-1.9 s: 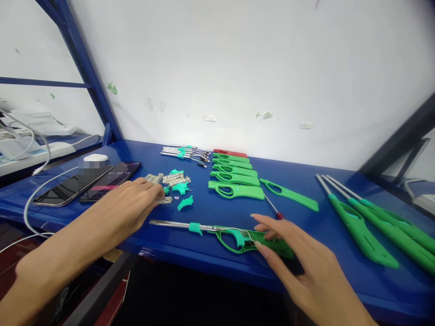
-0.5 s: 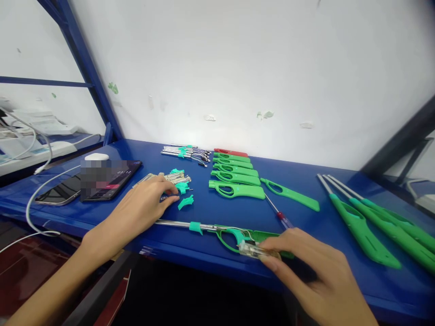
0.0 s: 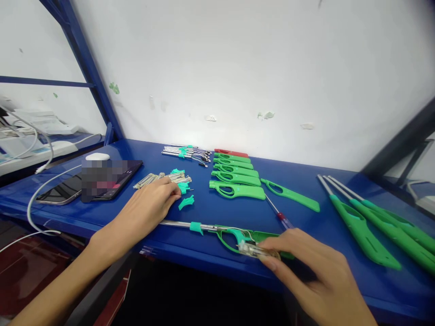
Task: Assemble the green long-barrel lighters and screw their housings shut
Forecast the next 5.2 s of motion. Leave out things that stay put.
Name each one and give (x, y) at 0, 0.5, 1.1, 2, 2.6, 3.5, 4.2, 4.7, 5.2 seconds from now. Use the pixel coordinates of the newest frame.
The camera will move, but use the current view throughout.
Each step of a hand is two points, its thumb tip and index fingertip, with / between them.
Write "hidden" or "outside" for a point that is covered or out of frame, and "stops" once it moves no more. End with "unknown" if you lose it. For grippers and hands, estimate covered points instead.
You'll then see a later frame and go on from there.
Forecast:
clear plastic fuel tank: (257, 252) (259, 244) (257, 254) (261, 258) (262, 259) (253, 258) (247, 254) (247, 250) (337, 242)
small white plastic valve lever: hidden (190, 193) (228, 239) (242, 254) (243, 256) (235, 255) (234, 253) (236, 249) (349, 240)
left hand: (180, 193)/(178, 201) (187, 192)/(188, 193) (223, 232)/(230, 241) (240, 246)/(239, 257) (243, 249)/(239, 262) (244, 257)/(230, 265) (250, 254)/(230, 266) (247, 246)/(235, 263) (234, 236)/(235, 252)
right hand: (262, 254)/(262, 253) (269, 250)/(256, 240) (264, 258)/(254, 249) (271, 261)/(261, 253) (275, 261)/(264, 255) (278, 254)/(244, 244) (278, 251)/(239, 240) (269, 249)/(243, 241) (293, 237)/(312, 259)

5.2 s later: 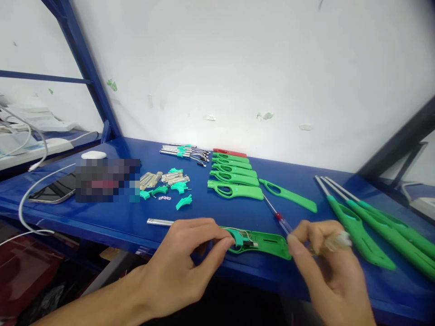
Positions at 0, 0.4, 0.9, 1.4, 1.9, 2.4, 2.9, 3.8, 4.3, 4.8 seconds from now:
clear plastic fuel tank: (334, 243) (281, 234) (270, 241) (266, 255) (269, 254) (270, 256) (269, 251) (266, 245) stops
small white plastic valve lever: (347, 241) (277, 234) (265, 242) (259, 260) (261, 260) (263, 260) (261, 255) (256, 249) stops
left hand: (232, 236)/(233, 253) (233, 240)/(241, 230) (233, 242)/(241, 234) (233, 243)/(241, 238) (233, 245)/(243, 237) (233, 246)/(240, 239) (234, 246)/(242, 237) (235, 248)/(243, 242) (235, 248)/(243, 244) (235, 247)/(241, 240)
right hand: (291, 237)/(310, 259) (262, 235)/(253, 233) (261, 234)/(248, 234) (260, 238)/(253, 246) (265, 235)/(259, 245) (266, 233)/(256, 242) (266, 226)/(252, 235) (264, 220)/(255, 234) (263, 221)/(254, 234) (260, 222)/(254, 233)

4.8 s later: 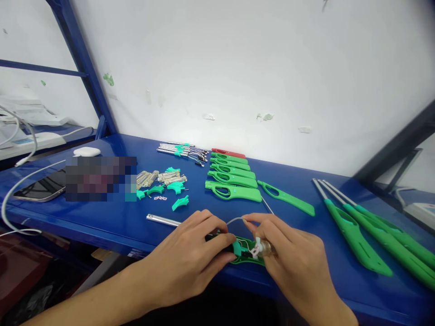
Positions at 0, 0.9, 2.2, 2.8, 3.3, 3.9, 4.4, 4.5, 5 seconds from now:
clear plastic fuel tank: (264, 247) (276, 258) (275, 242) (274, 242) (273, 248) (273, 249) stops
small white plastic valve lever: (255, 252) (268, 261) (252, 236) (251, 237) (251, 239) (250, 242) (250, 243) stops
left hand: (232, 251)/(239, 244) (227, 243)/(242, 228) (246, 235)/(249, 236) (245, 235)/(248, 235) (245, 238)/(248, 242) (243, 239)/(247, 245) stops
right hand: (258, 226)/(252, 237) (257, 236)/(259, 249) (261, 240)/(259, 242) (261, 241)/(259, 244) (259, 247)/(258, 248) (256, 250)/(258, 251) (255, 252)/(257, 253) stops

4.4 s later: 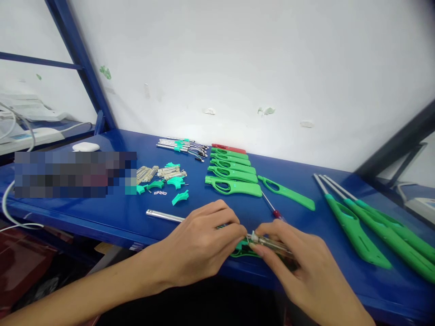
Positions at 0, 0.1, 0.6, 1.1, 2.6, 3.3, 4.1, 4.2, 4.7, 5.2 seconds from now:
right hand: (255, 245)/(257, 247) (254, 246)/(256, 247) (253, 247)/(255, 250) (255, 245)/(255, 243) (260, 240)/(254, 239) (263, 243)/(260, 237) (273, 245)/(257, 240) (272, 245)/(257, 240) (267, 243)/(256, 239) (270, 241)/(258, 237)

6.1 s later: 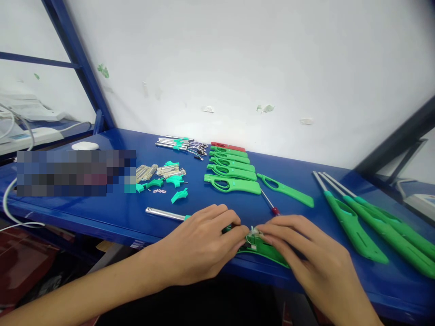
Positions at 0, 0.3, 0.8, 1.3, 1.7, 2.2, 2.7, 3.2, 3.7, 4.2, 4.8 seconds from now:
right hand: (270, 235)/(258, 231) (268, 235)/(257, 230) (269, 240)/(256, 233) (268, 240)/(256, 232) (269, 240)/(254, 233) (267, 243)/(254, 235) (264, 244)/(250, 233) (266, 245)/(251, 235) (265, 245)/(252, 229) (274, 232)/(265, 219) (269, 232)/(254, 226)

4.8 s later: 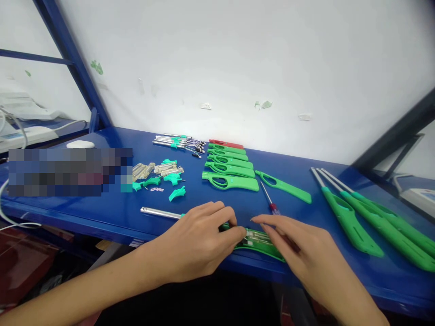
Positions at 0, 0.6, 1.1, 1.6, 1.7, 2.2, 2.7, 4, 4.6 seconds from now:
left hand: (238, 234)/(244, 236) (235, 234)/(244, 235) (233, 234)/(244, 235) (231, 229)/(236, 237) (234, 229)/(236, 237) (241, 240)/(237, 242) (226, 228)/(238, 233) (223, 241)/(235, 232) (223, 241)/(236, 233)
right hand: (267, 228)/(252, 222) (266, 226)/(252, 219) (266, 227)/(252, 220) (267, 225)/(251, 220) (266, 225)/(250, 220) (267, 226)/(249, 218) (267, 226)/(250, 217) (262, 237)/(246, 222) (260, 233)/(243, 213)

